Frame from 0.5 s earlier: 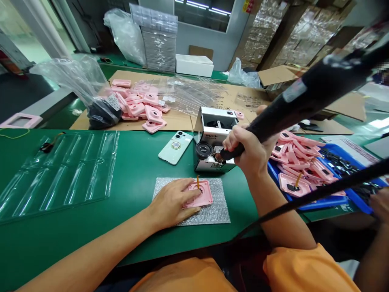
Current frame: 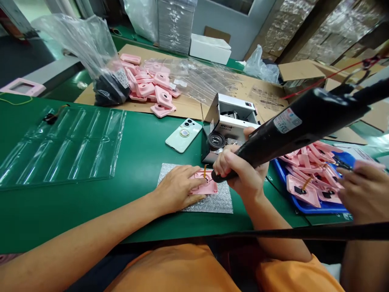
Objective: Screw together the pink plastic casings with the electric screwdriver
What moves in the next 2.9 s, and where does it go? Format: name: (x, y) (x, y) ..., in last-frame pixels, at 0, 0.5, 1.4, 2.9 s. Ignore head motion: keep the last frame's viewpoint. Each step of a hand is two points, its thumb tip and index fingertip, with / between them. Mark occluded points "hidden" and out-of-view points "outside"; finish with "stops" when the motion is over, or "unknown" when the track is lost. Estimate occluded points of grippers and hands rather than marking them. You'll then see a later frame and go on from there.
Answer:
black electric screwdriver: (283, 132) (270, 135) hidden (251, 137)
left hand: (203, 197)/(205, 183) (204, 198)/(207, 182) (203, 196)/(206, 183) (207, 199)/(204, 174)
right hand: (222, 151)/(233, 170) (214, 152)/(220, 170) unknown

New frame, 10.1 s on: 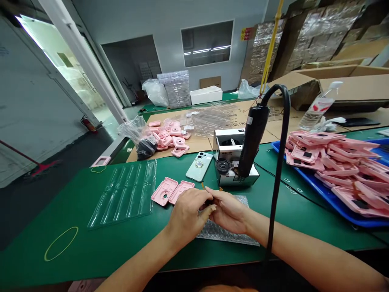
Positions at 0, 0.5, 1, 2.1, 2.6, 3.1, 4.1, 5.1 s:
black electric screwdriver: (252, 140) (252, 140) (252, 140) (252, 140) (252, 140) (252, 140) (254, 133) (282, 122)
pink plastic casing: (182, 191) (182, 191) (181, 195) (216, 207) (222, 213) (222, 213) (220, 213) (230, 207)
small black module with orange ribbon: (207, 200) (162, 202) (166, 217) (186, 210) (222, 208) (222, 207) (220, 208) (229, 202)
small black module with orange ribbon: hidden (205, 202) hidden hidden hidden hidden (259, 204) (259, 204)
left hand: (213, 204)/(213, 202) (165, 210)/(171, 207) (162, 221)/(166, 223) (185, 214)/(187, 215) (223, 209)/(223, 212) (224, 209)/(224, 212) (223, 228)/(220, 212) (232, 221)/(231, 205)

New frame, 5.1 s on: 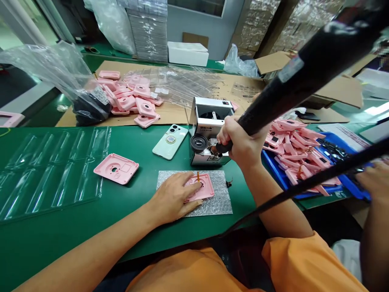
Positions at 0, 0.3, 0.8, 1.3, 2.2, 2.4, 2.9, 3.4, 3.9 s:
black electric screwdriver: (286, 91) (261, 110) (242, 139) (240, 143) (246, 132) (234, 137) (229, 142) (236, 131) (248, 108)
pink plastic casing: (200, 187) (196, 188) (195, 188) (194, 188) (192, 189) (190, 190) (190, 189) (189, 192) (192, 194)
left hand: (200, 201)/(201, 185) (200, 203)/(200, 186) (201, 202)/(201, 185) (201, 201)/(201, 186) (200, 202)/(198, 179) (201, 201)/(198, 181) (202, 202)/(197, 183) (201, 203)/(197, 173) (198, 205)/(196, 175)
right hand: (221, 113)/(234, 133) (209, 134)/(225, 155) (195, 160)/(207, 161) (197, 160)/(208, 177) (191, 155)/(210, 166) (182, 161)/(204, 171) (181, 165)/(200, 174) (192, 148)/(207, 165) (205, 187)/(206, 189)

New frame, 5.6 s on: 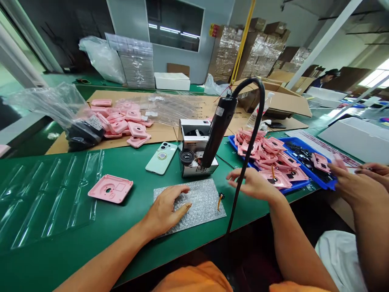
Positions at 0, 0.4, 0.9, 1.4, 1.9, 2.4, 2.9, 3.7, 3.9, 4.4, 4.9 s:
black electric screwdriver: (218, 131) (218, 131) (218, 131) (218, 131) (218, 131) (218, 131) (218, 131) (217, 125) (231, 134) (252, 110) (236, 130)
pink plastic casing: (111, 189) (111, 189) (119, 190) (179, 208) (189, 223) (188, 216) (188, 216) (187, 212) (196, 203) (193, 200) (189, 195)
small black module with orange ribbon: (221, 197) (223, 199) (204, 189) (190, 191) (189, 205) (181, 204) (186, 210) (187, 207) (193, 198) (192, 195) (189, 190)
bubble wrap sheet: (190, 205) (190, 205) (190, 205) (188, 211) (202, 208) (201, 209) (201, 209) (201, 209) (204, 207) (194, 196) (191, 193)
left hand: (188, 202)/(189, 191) (170, 189)/(172, 182) (111, 202)/(122, 180) (189, 222)/(173, 216) (196, 218)/(199, 211) (183, 208)/(183, 212) (186, 210)/(187, 215) (187, 226)/(187, 211) (198, 216)/(194, 204) (195, 212)/(193, 200) (192, 209)/(191, 195)
right hand: (229, 179)/(231, 181) (224, 199)/(220, 202) (201, 193)/(207, 196) (182, 193)/(197, 200) (183, 213)/(197, 218) (193, 207)/(195, 213) (184, 200)/(179, 207) (199, 140)/(209, 143) (214, 155)/(216, 162) (203, 131)/(215, 146) (188, 157)/(204, 170)

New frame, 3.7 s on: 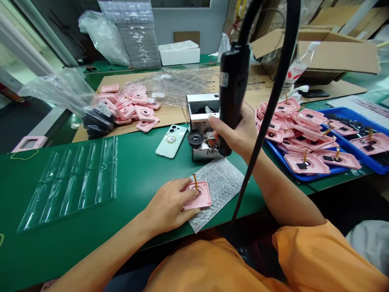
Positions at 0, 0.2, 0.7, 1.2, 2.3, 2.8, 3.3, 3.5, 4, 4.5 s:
black electric screwdriver: (231, 97) (243, 107) (269, 67) (222, 110) (206, 131) (253, 79) (204, 120) (194, 130) (188, 135) (190, 132)
pink plastic casing: (197, 195) (205, 187) (203, 183) (198, 178) (197, 179) (198, 179) (196, 179) stops
small black module with orange ribbon: (197, 190) (203, 181) (203, 178) (200, 173) (200, 173) (199, 174) stops
bubble wrap sheet: (211, 191) (215, 190) (205, 179) (202, 176) stops
left hand: (197, 207)/(198, 194) (208, 199)/(205, 187) (206, 194)/(204, 183) (203, 191)/(201, 178) (205, 190)/(203, 177) (202, 192)/(200, 180) (204, 191)/(196, 172) stops
right hand: (206, 116)/(219, 120) (224, 134)/(227, 142) (210, 102)/(226, 123) (191, 137)/(212, 152) (182, 152)/(199, 167) (207, 102)/(223, 123) (180, 144)/(199, 157) (172, 154)/(193, 165) (169, 156)/(192, 168) (168, 159)/(191, 169)

